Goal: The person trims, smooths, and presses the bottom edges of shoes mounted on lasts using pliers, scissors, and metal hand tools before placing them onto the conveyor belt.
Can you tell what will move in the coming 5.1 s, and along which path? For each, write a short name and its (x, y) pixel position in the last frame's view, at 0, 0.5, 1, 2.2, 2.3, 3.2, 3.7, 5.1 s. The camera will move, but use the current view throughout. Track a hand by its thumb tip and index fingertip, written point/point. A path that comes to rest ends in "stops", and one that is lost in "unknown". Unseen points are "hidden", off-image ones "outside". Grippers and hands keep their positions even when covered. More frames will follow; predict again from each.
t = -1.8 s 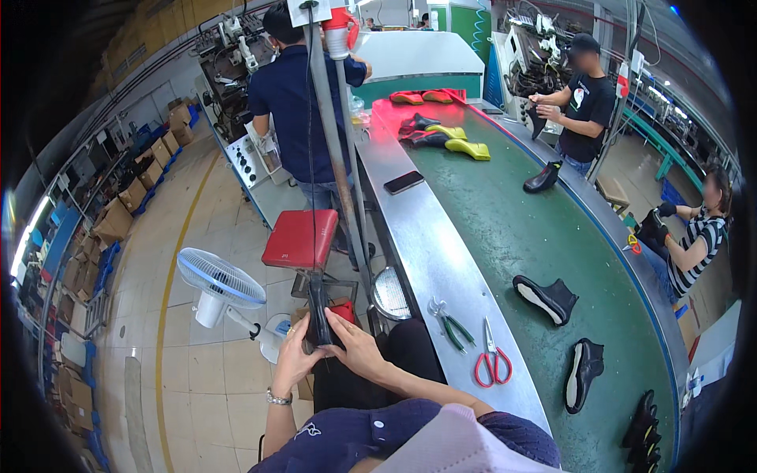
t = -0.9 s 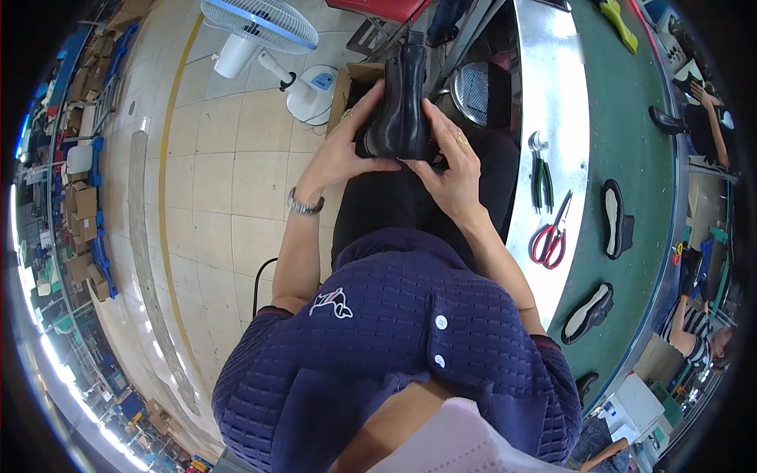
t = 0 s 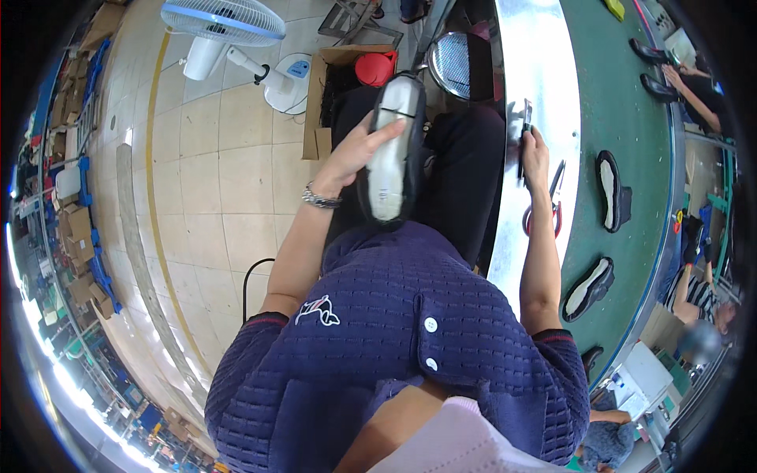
black ankle boot on a last: (392, 148) (407, 152) (407, 149) (406, 150) (405, 150) (404, 155) (406, 153) (391, 148)
green-handled lasting pliers: (525, 140) (442, 128) (446, 121) (426, 97) (414, 72) (529, 150) stops
red-handled scissors: (554, 203) (554, 203) (554, 203) (554, 203) (554, 203) (546, 207) (542, 214) (535, 225)
left hand: (402, 124)/(400, 117) (411, 120)/(410, 115) (392, 78)/(400, 86) (405, 102)/(406, 79) (402, 104)/(403, 82) (384, 104)/(388, 74) (396, 122)/(378, 93) (371, 91)/(366, 89)
right hand: (521, 134)/(528, 125) (449, 135)/(444, 107) (443, 129)/(443, 99) (441, 106)/(420, 66) (435, 90)/(412, 44) (531, 210)/(545, 204) (526, 228)/(528, 220) (524, 230)/(535, 236)

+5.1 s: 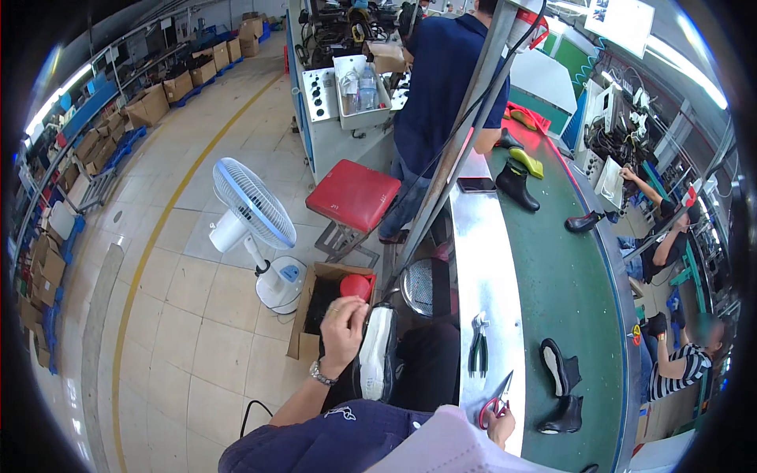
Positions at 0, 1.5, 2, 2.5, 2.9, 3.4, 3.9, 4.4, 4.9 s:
black ankle boot on a last: (377, 352) (432, 303) (425, 320) (426, 319) (426, 317) stops
green-handled lasting pliers: (479, 343) (481, 337) (453, 335) (464, 332) (475, 306) (461, 311) (450, 319) (448, 308) (429, 316)
left hand: (366, 309)/(362, 307) (432, 293)/(429, 286) (421, 342)/(423, 291) (429, 341)/(433, 308) (434, 338)/(436, 309) (435, 337)/(435, 308) (430, 333)/(432, 305) (418, 332)/(422, 309) (403, 331)/(409, 306)
right hand: (487, 410)/(498, 412) (475, 345)/(478, 327) (445, 339)/(442, 316) (463, 341)/(464, 312) (461, 322)/(467, 295) (460, 322)/(465, 295) (453, 331)/(453, 300) (449, 327)/(450, 292) (433, 331)/(433, 296)

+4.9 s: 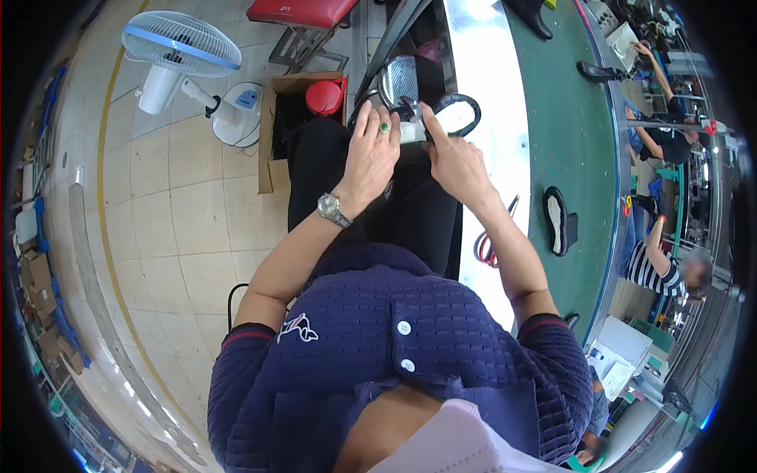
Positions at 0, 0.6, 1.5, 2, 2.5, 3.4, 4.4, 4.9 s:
black ankle boot on a last: (416, 123) (424, 131) (372, 172) (378, 174) stops
green-handled lasting pliers: (423, 127) (416, 128) (380, 174) (395, 188) (384, 112) (385, 159) (379, 174) (374, 183)
left hand: (390, 145)/(396, 113) (391, 152)/(379, 89) (349, 176)/(347, 170) (361, 151)/(377, 142) (378, 155)/(375, 132) (380, 185)/(372, 150) (377, 191)/(367, 163) (378, 200)/(377, 172)
right hand: (429, 146)/(428, 102) (423, 143)/(424, 106) (405, 195)/(381, 163) (406, 206)/(387, 168) (400, 130)/(369, 105) (407, 178)/(375, 147) (412, 200)/(367, 173) (400, 195)/(359, 167)

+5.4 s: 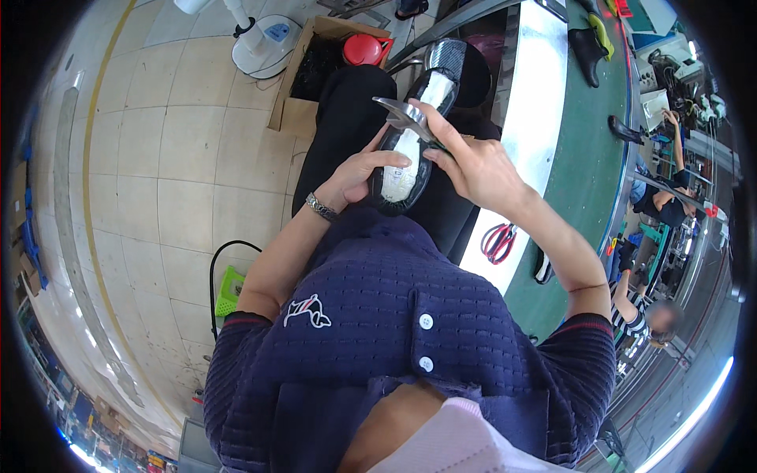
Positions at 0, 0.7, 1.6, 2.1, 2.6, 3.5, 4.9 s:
black ankle boot on a last: (414, 143) (414, 142) (414, 142) (404, 140) (445, 115) (549, 173) (566, 217)
green-handled lasting pliers: (419, 128) (414, 145) (408, 138) (441, 87) (499, 173) (515, 183) (515, 183)
black ankle boot on a last: (625, 130) (625, 130) (625, 130) (625, 130) (625, 130) (625, 130) (578, 85)
left hand: (403, 164)/(396, 125) (390, 157)/(393, 134) (405, 204)/(411, 182) (420, 132)/(413, 115) (417, 181)/(423, 85) (511, 159)/(509, 104) (511, 116)/(517, 81)
right hand: (432, 160)/(410, 113) (431, 173)/(410, 127) (426, 177)/(410, 131) (449, 112)/(440, 72) (487, 185)/(514, 167) (538, 199)/(551, 200) (616, 92)/(610, 91)

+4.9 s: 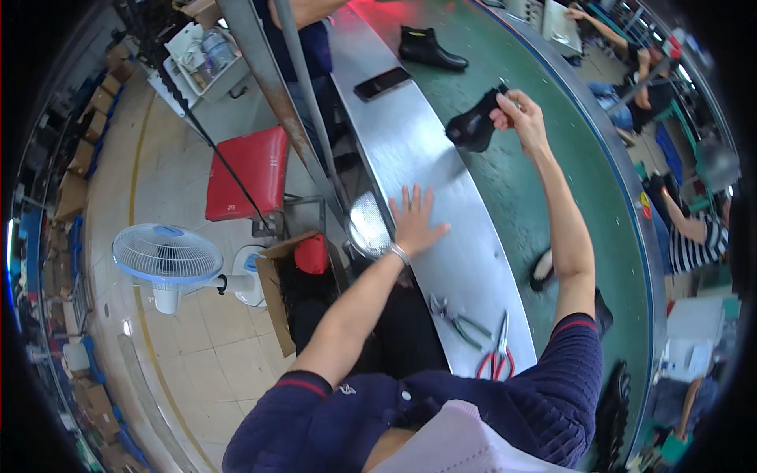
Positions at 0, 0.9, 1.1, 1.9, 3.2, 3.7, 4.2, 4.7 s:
green-handled lasting pliers: (459, 320) (459, 295) (460, 286) (369, 333) (335, 299) (428, 268) (463, 296) (463, 296)
red-handled scissors: (498, 352) (498, 352) (498, 352) (498, 352) (498, 352) (498, 352) (503, 345) (390, 405)
black ankle boot on a last: (475, 123) (318, 336) (314, 364) (354, 352) (355, 346) (351, 352) stops
left hand: (445, 223)/(425, 185) (324, 371)/(314, 336) (297, 356)/(306, 344) (315, 306)/(320, 287) (330, 301)/(329, 285) (339, 333)/(318, 301) (328, 339)/(321, 323) (329, 348)/(328, 355)
right hand: (497, 97)/(494, 101) (464, 307)/(474, 287) (460, 303)/(468, 288) (363, 344)/(363, 312) (360, 316)/(333, 284) (428, 288)/(432, 250) (500, 348)/(518, 336) (413, 409)/(408, 391)

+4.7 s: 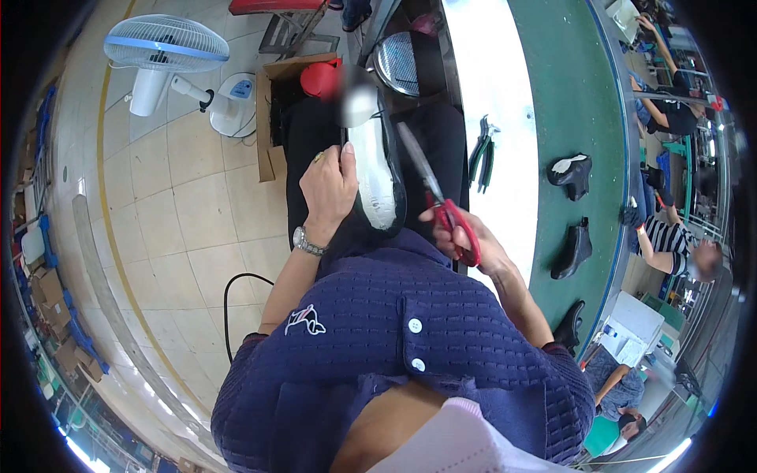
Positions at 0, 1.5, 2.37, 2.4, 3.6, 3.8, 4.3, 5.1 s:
green-handled lasting pliers: (483, 153) (488, 144) (471, 122) (470, 121) (456, 105) (469, 99) (463, 89) (431, 102)
red-handled scissors: (442, 207) (511, 177) stops
black ankle boot on a last: (374, 160) (374, 157) (420, 96) (419, 95) (407, 109) (409, 109) (411, 108) (415, 104)
left hand: (352, 148)/(342, 161) (294, 98)/(275, 80) (434, 70)/(421, 68) (433, 73)/(420, 70) (419, 130)/(425, 93) (423, 131)/(428, 94) (424, 128)/(426, 93) (397, 124)/(403, 89)
right hand: (447, 231)/(430, 218) (483, 138)/(493, 135) (472, 131)/(470, 108) (470, 127)/(467, 104) (462, 114)/(462, 81) (469, 105)/(478, 73) (459, 113)/(461, 74) (440, 123)/(434, 79)

